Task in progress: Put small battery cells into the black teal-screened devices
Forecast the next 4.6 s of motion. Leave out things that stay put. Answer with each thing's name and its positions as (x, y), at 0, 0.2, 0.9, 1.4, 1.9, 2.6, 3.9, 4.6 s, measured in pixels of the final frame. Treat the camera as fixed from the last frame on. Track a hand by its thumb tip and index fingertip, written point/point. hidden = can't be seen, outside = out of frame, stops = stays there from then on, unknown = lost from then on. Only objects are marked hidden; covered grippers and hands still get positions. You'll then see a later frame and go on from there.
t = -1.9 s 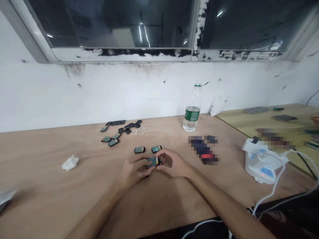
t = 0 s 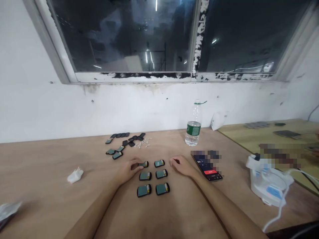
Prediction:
black teal-screened device: (143, 165) (144, 165) (144, 162) (155, 168) (155, 169) (149, 162) hidden hidden
small yellow-silver battery: (146, 164) (147, 164) (146, 161) (159, 167) (159, 168) hidden hidden hidden
left hand: (143, 165)/(145, 163) (143, 166)/(145, 163) (144, 165)/(142, 164) (153, 173)/(153, 171) (153, 175)/(154, 173) (148, 165)/(146, 164) (158, 165)/(157, 163) (159, 167)/(160, 165)
right hand: (170, 160)/(173, 167) (170, 160)/(173, 168) (170, 157)/(170, 163) (158, 172)/(158, 167) (158, 173)/(160, 169) (166, 161)/(167, 159) (177, 157)/(172, 157) (165, 168)/(165, 163)

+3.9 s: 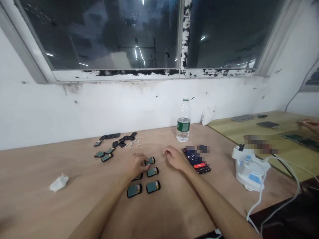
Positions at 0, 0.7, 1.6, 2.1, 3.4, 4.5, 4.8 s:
small yellow-silver battery: (153, 160) (155, 162) (163, 156) (164, 156) hidden hidden hidden
small yellow-silver battery: (156, 171) (156, 171) (156, 171) (156, 171) (155, 166) (156, 165) (169, 154)
left hand: (149, 164)/(149, 162) (150, 167)/(150, 165) (150, 165)/(149, 164) (151, 164)/(151, 162) (153, 170)/(153, 168) (152, 170)/(153, 167) (154, 175)/(154, 173)
right hand: (168, 155)/(163, 155) (155, 167)/(155, 162) (164, 158)/(163, 158) (165, 154)/(165, 155) (160, 159)/(158, 159) (157, 163)/(157, 162) (171, 154)/(170, 154)

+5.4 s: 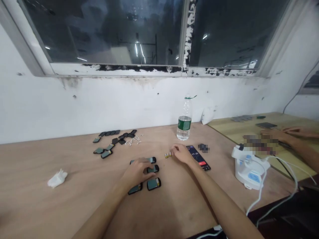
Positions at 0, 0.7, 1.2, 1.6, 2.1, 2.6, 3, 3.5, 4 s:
black teal-screened device: (154, 184) (154, 184) (150, 164) (150, 164) (152, 167) (158, 180) stops
black teal-screened device: hidden hidden hidden hidden hidden hidden hidden (138, 172) (142, 166)
small yellow-silver battery: (158, 183) (159, 184) (154, 163) (153, 163) (158, 158) (171, 154) (171, 154) hidden hidden
small yellow-silver battery: hidden hidden hidden hidden hidden hidden hidden (141, 171) (146, 165)
left hand: (155, 173)/(154, 170) (156, 190)/(155, 184) (151, 168)/(150, 169) (150, 168)/(150, 170) (153, 170)/(151, 171) (159, 185)/(156, 183) (152, 175)/(151, 176) (137, 174)/(136, 174) (142, 170)/(142, 168)
right hand: (174, 148)/(173, 153) (170, 147)/(169, 153) (155, 170)/(156, 163) (153, 172)/(154, 164) (158, 158)/(161, 156) (173, 153)/(172, 153) (174, 151)/(173, 154) (173, 148)/(171, 149) (160, 157)/(158, 156)

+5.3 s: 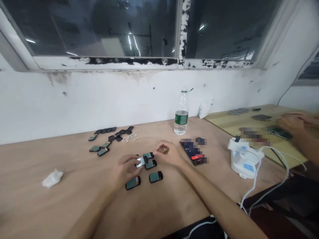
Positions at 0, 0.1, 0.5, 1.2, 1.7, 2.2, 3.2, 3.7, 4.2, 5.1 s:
black teal-screened device: (142, 161) (133, 161) (133, 168) stops
black teal-screened device: (133, 183) (133, 183) (133, 183) (134, 181) (136, 171) (140, 168) (143, 170) (139, 175) (139, 181) (139, 181)
small yellow-silver battery: (158, 150) (164, 145) (169, 148) hidden hidden hidden hidden hidden hidden hidden
small yellow-silver battery: (138, 181) (138, 181) (138, 181) (138, 180) (140, 170) (145, 166) (147, 164) (168, 141) (173, 148) hidden
left hand: (139, 165)/(138, 163) (134, 164)/(133, 163) (134, 171)/(130, 171) (132, 191)/(129, 183) (136, 176)/(135, 174) (141, 171)/(141, 170) (143, 173)/(143, 172) (138, 179)/(138, 177) (139, 186)/(136, 182) (136, 165)/(133, 172)
right hand: (155, 153)/(157, 151) (164, 147)/(165, 147) (169, 147)/(169, 148) (173, 140)/(171, 143) (162, 145)/(159, 146) (147, 172)/(146, 165) (148, 167)/(147, 163) (167, 140)/(166, 141) (174, 143)/(173, 147) (163, 154)/(158, 148)

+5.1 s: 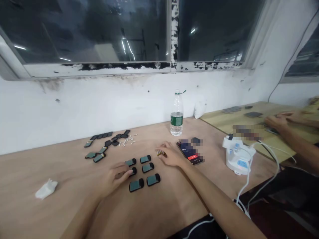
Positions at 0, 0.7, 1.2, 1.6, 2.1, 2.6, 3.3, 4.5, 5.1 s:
left hand: (133, 169)/(130, 177) (130, 169)/(129, 175) (128, 169)/(127, 174) (128, 169)/(126, 174) (128, 170)/(129, 172) (128, 169)/(127, 172) (125, 167)/(126, 169) (129, 163)/(128, 164) (129, 164)/(128, 164)
right hand: (160, 156)/(155, 150) (163, 155)/(158, 150) (164, 156)/(160, 150) (166, 156)/(161, 150) (164, 156)/(161, 151) (163, 154)/(163, 151) (158, 157)/(153, 152) (154, 156)/(151, 153) (149, 157)/(151, 156)

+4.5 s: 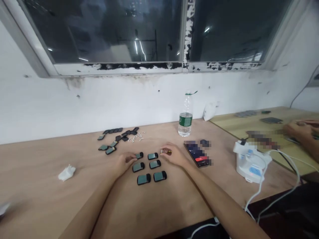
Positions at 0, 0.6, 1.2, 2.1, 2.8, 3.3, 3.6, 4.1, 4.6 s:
black teal-screened device: (139, 155) (138, 156) (146, 162) (136, 158) hidden hidden hidden hidden hidden
left hand: (137, 157)/(136, 158) (138, 158)/(136, 158) (147, 166)/(148, 166) (138, 159)/(134, 161) (153, 158)/(154, 155) (155, 158)/(155, 157) (155, 157)/(155, 157) (154, 157)/(154, 156) (152, 156)/(151, 156)
right hand: (161, 153)/(159, 150) (157, 153)/(159, 152) (150, 158)/(152, 158) (170, 147)/(166, 148) (163, 154)/(161, 153) (159, 150)/(158, 150) (157, 151)/(158, 152) (157, 157)/(156, 153) (167, 152)/(166, 148)

